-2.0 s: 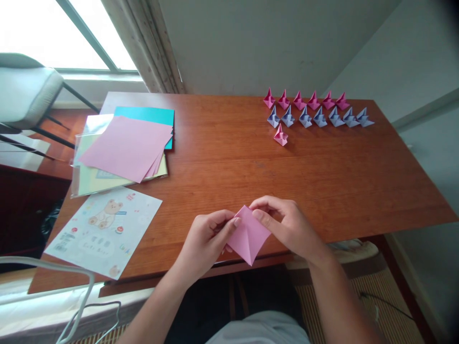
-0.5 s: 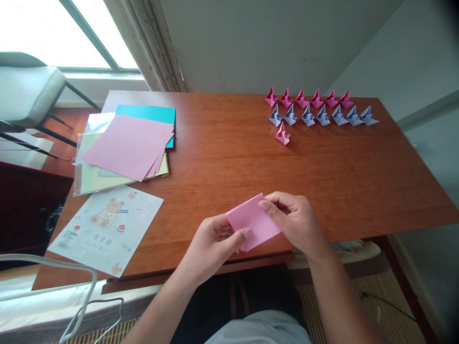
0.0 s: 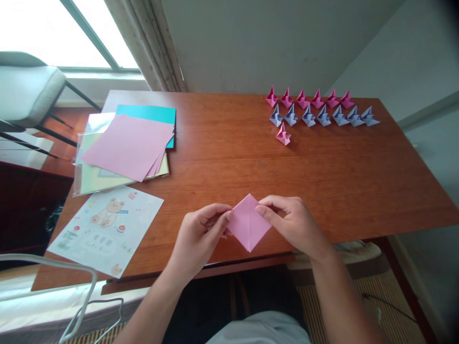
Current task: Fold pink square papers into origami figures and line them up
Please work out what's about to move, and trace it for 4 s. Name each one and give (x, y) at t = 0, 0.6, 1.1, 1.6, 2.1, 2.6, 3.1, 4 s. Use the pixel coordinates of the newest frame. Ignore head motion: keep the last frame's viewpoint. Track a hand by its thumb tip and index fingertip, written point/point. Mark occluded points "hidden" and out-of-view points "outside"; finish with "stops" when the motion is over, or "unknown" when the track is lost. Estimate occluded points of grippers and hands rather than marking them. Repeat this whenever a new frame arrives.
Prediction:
folded pink origami paper: (249, 223) (248, 234) (249, 235) (249, 234) (246, 228) (238, 210) (237, 208) (242, 216)
left hand: (237, 215)/(239, 219) (247, 218)/(248, 220) (248, 215)/(247, 216) (247, 208)/(241, 221) (240, 200)/(233, 219) (227, 188)/(229, 198) (226, 191)/(226, 197) (229, 208)/(229, 205)
right hand: (256, 208)/(256, 218) (249, 214)/(247, 221) (248, 213)/(250, 221) (247, 213)/(253, 222) (253, 208)/(257, 219) (241, 225)/(237, 227) (246, 223)/(243, 226) (248, 202)/(250, 207)

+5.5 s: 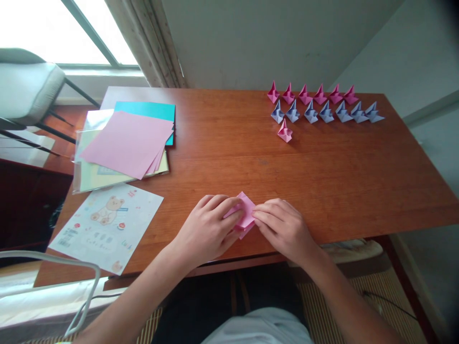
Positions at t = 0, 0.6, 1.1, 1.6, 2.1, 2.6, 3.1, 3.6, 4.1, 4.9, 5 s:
left hand: (238, 228)/(244, 217) (238, 219)/(243, 215) (230, 223)/(234, 222) (223, 228)/(239, 219) (236, 232)/(245, 224) (242, 218)/(242, 221) (241, 211)/(243, 195) (242, 221)/(247, 216) (243, 232)/(249, 226) (219, 226)/(225, 221) (219, 225)/(227, 217)
right hand: (258, 222)/(249, 219) (262, 217)/(252, 216) (263, 220)/(255, 219) (263, 220)/(257, 222) (262, 220)/(257, 222) (260, 214)/(256, 218) (254, 207)/(256, 214) (257, 218)/(255, 222) (264, 225)/(253, 222) (259, 218)/(254, 222) (257, 214)/(254, 220)

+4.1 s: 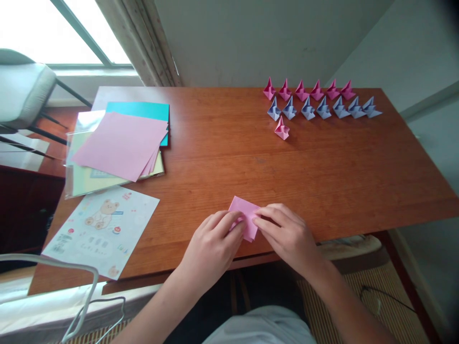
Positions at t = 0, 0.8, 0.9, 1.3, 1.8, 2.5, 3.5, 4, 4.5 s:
left hand: (241, 232)/(247, 226) (217, 227)/(223, 222) (217, 226)/(224, 218) (222, 216)/(226, 215) (226, 213)/(230, 203) (247, 228)/(247, 201) (238, 219)/(246, 204) (235, 198)/(236, 199) (238, 195)/(237, 197)
right hand: (262, 225)/(251, 222) (257, 217)/(252, 222) (255, 214)/(252, 219) (253, 208)/(252, 211) (249, 202)/(252, 208) (246, 199)/(252, 206) (248, 199)/(253, 206) (249, 200)/(253, 207) (251, 200)/(253, 206)

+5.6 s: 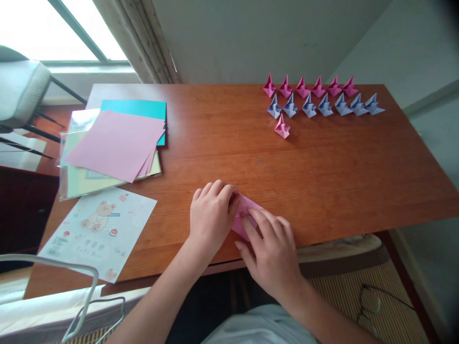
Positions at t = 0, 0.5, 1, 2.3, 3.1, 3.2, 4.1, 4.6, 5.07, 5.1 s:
left hand: (237, 195)/(235, 196) (238, 194)/(235, 195) (238, 194)/(235, 195) (266, 247)/(251, 214) (272, 259)/(260, 211) (270, 258)/(261, 210) (265, 257)/(247, 218) (235, 254)/(226, 224) (256, 249)/(245, 213) (258, 249)/(245, 212)
right hand: (239, 240)/(241, 218) (255, 200)/(252, 201) (249, 198)/(253, 205) (243, 194)/(251, 199) (243, 194)/(252, 198) (243, 194)/(252, 199) (255, 205)/(254, 209) stops

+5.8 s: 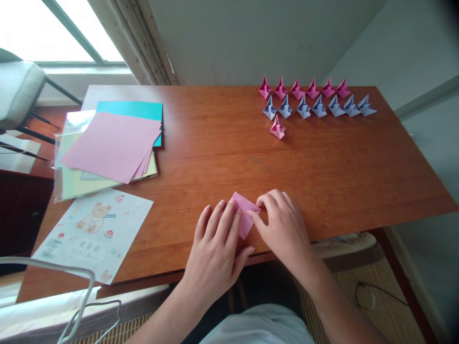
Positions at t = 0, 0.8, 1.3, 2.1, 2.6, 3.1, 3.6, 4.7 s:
folded pink origami paper: (243, 214) (243, 214) (244, 217) (240, 217) (240, 214) (240, 210) (238, 206) (236, 205)
left hand: (249, 246)/(242, 213) (234, 236)/(241, 221) (234, 215)/(237, 213) (227, 205)/(235, 193) (224, 229)/(240, 219) (233, 229)/(241, 221) (231, 214)/(238, 202) (227, 209)/(236, 200)
right hand: (253, 209)/(259, 211) (253, 210)/(257, 211) (237, 238)/(231, 236) (254, 220)/(245, 218) (255, 222)/(245, 215) (255, 217)/(248, 220) (250, 208)/(248, 210) (239, 197)/(248, 208)

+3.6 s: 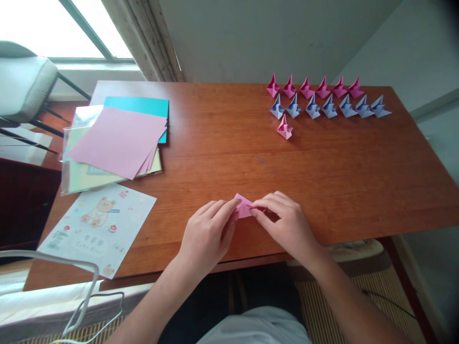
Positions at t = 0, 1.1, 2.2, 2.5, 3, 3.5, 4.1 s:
left hand: (234, 215)/(241, 202) (230, 209)/(239, 200) (231, 205)/(237, 198) (236, 218)/(242, 200) (263, 247)/(252, 213) (268, 253)/(251, 214) (267, 252)/(250, 212)
right hand: (253, 209)/(251, 211) (242, 198)/(251, 208) (245, 196)/(251, 207) (245, 197)/(250, 205) (246, 197)/(251, 205) (247, 197)/(250, 205) (243, 191)/(237, 194)

